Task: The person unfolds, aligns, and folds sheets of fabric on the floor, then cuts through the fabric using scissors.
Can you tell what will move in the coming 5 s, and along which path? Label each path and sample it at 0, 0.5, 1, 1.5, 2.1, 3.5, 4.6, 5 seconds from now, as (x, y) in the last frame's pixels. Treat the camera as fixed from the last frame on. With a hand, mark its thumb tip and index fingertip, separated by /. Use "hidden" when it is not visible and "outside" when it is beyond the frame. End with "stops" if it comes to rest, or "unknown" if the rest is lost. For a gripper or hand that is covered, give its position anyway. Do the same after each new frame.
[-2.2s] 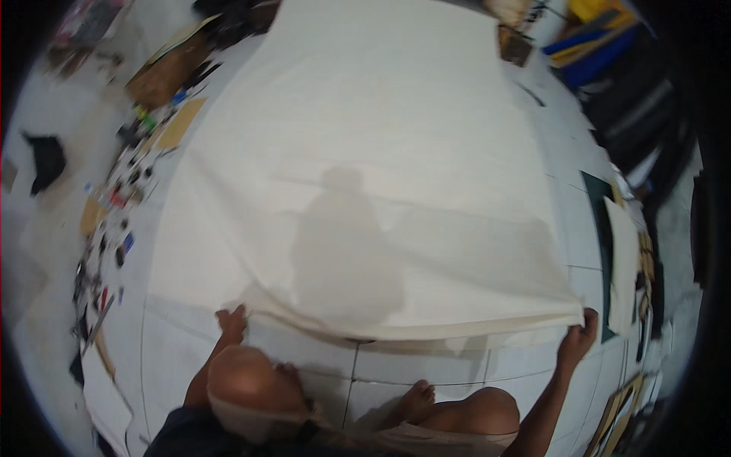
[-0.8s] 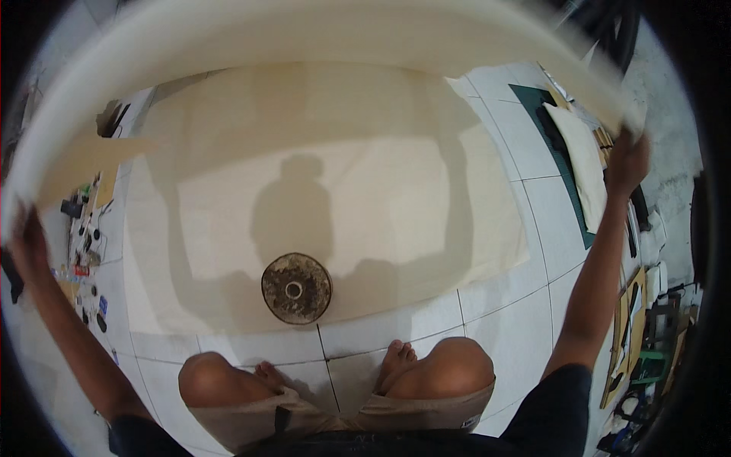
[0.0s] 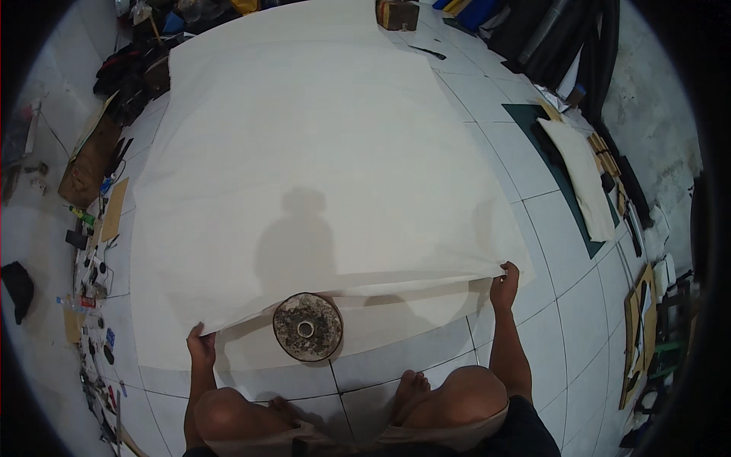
large cream fabric sheet (long top layer): (314, 149) (261, 173) (249, 182) (228, 188) (297, 167) (280, 272) (341, 198) (358, 149)
round red tin can with spout: (307, 327) (307, 327) (307, 327) (307, 327) (307, 327) (360, 385) stops
left hand: (201, 324)/(205, 320) (147, 284)/(142, 285) (176, 334)/(176, 329) (146, 306)/(125, 302) (168, 336)/(177, 329) (230, 331)/(236, 333) (201, 319)/(208, 316) (160, 265)/(162, 263)
right hand: (498, 273)/(503, 262) (515, 243)/(517, 235) (518, 240)/(521, 237) (519, 236)/(522, 234) (507, 276)/(507, 270) (365, 396)/(368, 383) (493, 264)/(489, 277) (509, 228)/(505, 233)

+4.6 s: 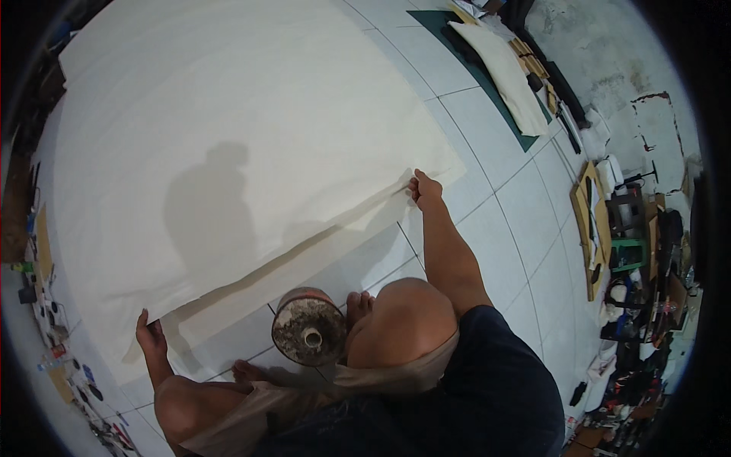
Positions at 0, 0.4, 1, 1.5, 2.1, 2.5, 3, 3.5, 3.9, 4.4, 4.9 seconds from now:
large cream fabric sheet (long top layer): (234, 131) (238, 75) (229, 142) (209, 82) (242, 121) (231, 132) (237, 112) (263, 140) (245, 144) (236, 153) (237, 195)
left hand: (143, 310)/(149, 304) (88, 274)/(90, 270) (130, 315)/(131, 310) (29, 271)/(33, 261) (171, 327)/(176, 322) (167, 333)/(172, 325) (101, 308)/(104, 304) (170, 325)/(177, 320) (171, 339)/(175, 331) (175, 340)/(178, 332) (174, 332)/(179, 327)
right hand: (416, 165)/(414, 179) (426, 126)/(423, 132) (412, 144)/(406, 157) (450, 13)/(455, 15) (433, 172)/(435, 181) (435, 173)/(432, 178) (438, 82)/(441, 90) (448, 167)/(446, 177) (441, 177)/(439, 185) (439, 175)/(441, 188) (441, 169)/(448, 182)

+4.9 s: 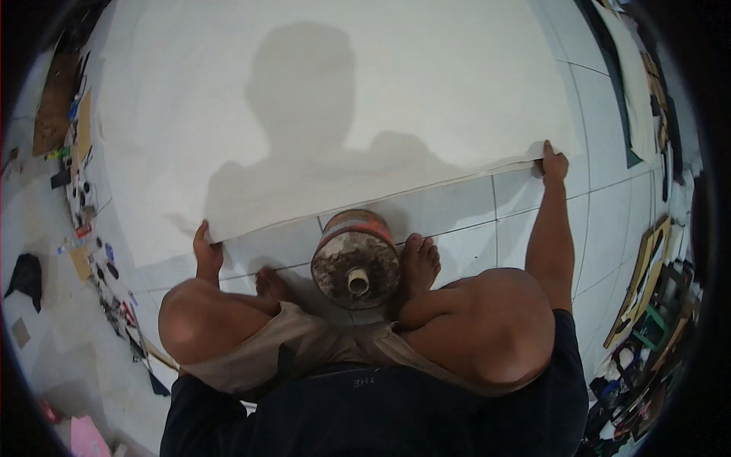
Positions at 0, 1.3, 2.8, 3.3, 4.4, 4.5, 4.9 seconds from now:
large cream fabric sheet (long top layer): (320, 86) (356, 40) (274, 112) (190, 75) (208, 97) (212, 95) (220, 83)
left hand: (210, 220)/(217, 215) (205, 229)/(214, 224) (206, 227)/(211, 221) (186, 221)/(169, 214) (161, 250)/(164, 249) (166, 250)/(169, 249) (164, 239)/(166, 243)
right hand: (553, 142)/(553, 158) (551, 152)/(544, 158) (403, 199)/(399, 168) (411, 210)/(414, 171) (416, 192)/(416, 164) (416, 193)/(415, 165) (424, 189)/(423, 160)

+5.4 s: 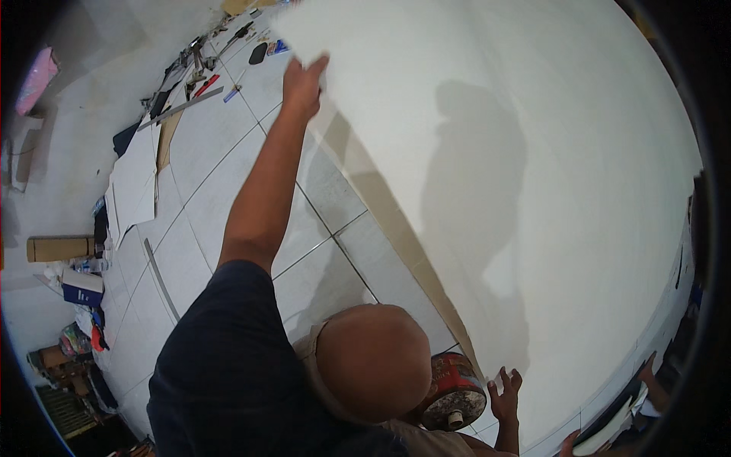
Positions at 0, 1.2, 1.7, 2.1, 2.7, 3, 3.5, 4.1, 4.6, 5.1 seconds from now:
large cream fabric sheet (long top layer): (525, 160) (538, 189) (576, 167) stops
round red tin can with spout: (453, 393) (453, 393) (453, 393) (453, 393) (467, 404) (516, 376) (527, 353) stops
left hand: (326, 55)/(322, 49) (317, 124)/(310, 131) (441, 292)/(467, 262) (430, 290)/(467, 259) (422, 298)/(463, 258) (428, 294)/(466, 259) (480, 303)/(502, 260) (505, 392)/(456, 333) unknown
right hand: (489, 385)/(504, 370) (482, 389)/(500, 375) (480, 386)/(501, 367) (479, 372)/(498, 359) (459, 411)/(472, 411) (511, 384)/(519, 390) (508, 390)/(529, 370) outside unknown

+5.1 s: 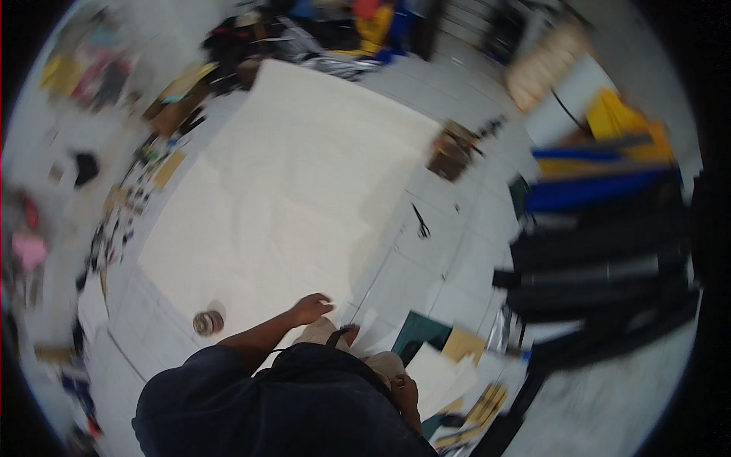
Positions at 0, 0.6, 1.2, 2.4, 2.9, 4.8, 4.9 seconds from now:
large cream fabric sheet (long top layer): (291, 194) (291, 194) (291, 194) (334, 237) (310, 219) (332, 239) (305, 226)
left hand: (333, 308)/(328, 303) (434, 314)/(430, 319) (346, 297)/(348, 299) (330, 311)/(333, 314) (331, 313)/(334, 315) (328, 317)/(327, 328) (326, 310)/(319, 323)
right hand: (390, 381)/(398, 378) (468, 263)/(470, 261) (394, 206)/(397, 209) (392, 198)/(394, 197) (398, 183)/(398, 185) (401, 189)/(407, 186) (388, 203)/(393, 193)

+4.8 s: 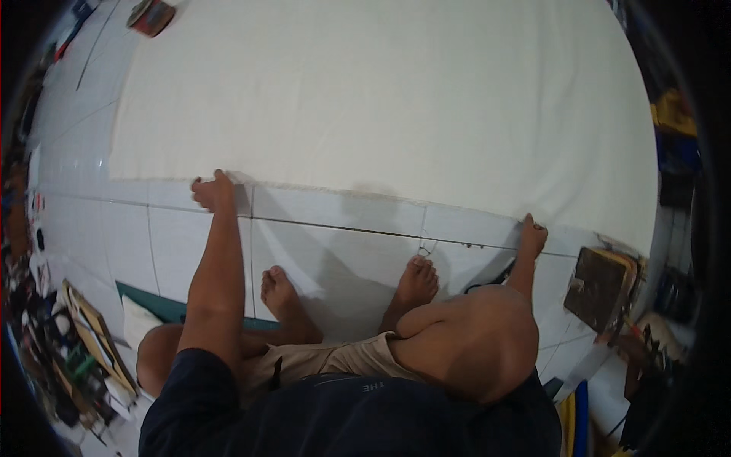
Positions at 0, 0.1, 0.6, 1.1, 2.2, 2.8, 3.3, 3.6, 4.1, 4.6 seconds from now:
large cream fabric sheet (long top layer): (383, 97) (381, 27) (381, 27) (381, 27) (381, 27) (414, 107) (415, 103) (408, 99) (416, 90) (416, 80)
black scissors: (498, 278) (498, 278) (498, 278) (506, 278) (459, 256) (440, 243) (429, 235) (428, 237) (441, 212) (450, 186)
left hand: (223, 168)/(207, 177) (221, 158)/(192, 160) (247, 160)/(210, 152) (362, 199)/(361, 170) (401, 199)/(404, 192) (412, 198)/(412, 192) (413, 199)/(414, 194) (412, 199)/(413, 197) (411, 202)/(413, 199) (405, 203)/(411, 196)
right hand: (534, 211)/(541, 223) (508, 194)/(528, 198) (402, 182)/(418, 153) (461, 290)/(473, 286) (436, 290)/(430, 285) (414, 269)/(407, 268) (401, 257)/(401, 267) (400, 259)/(401, 269) (407, 231)/(409, 246) (412, 202)/(413, 218)

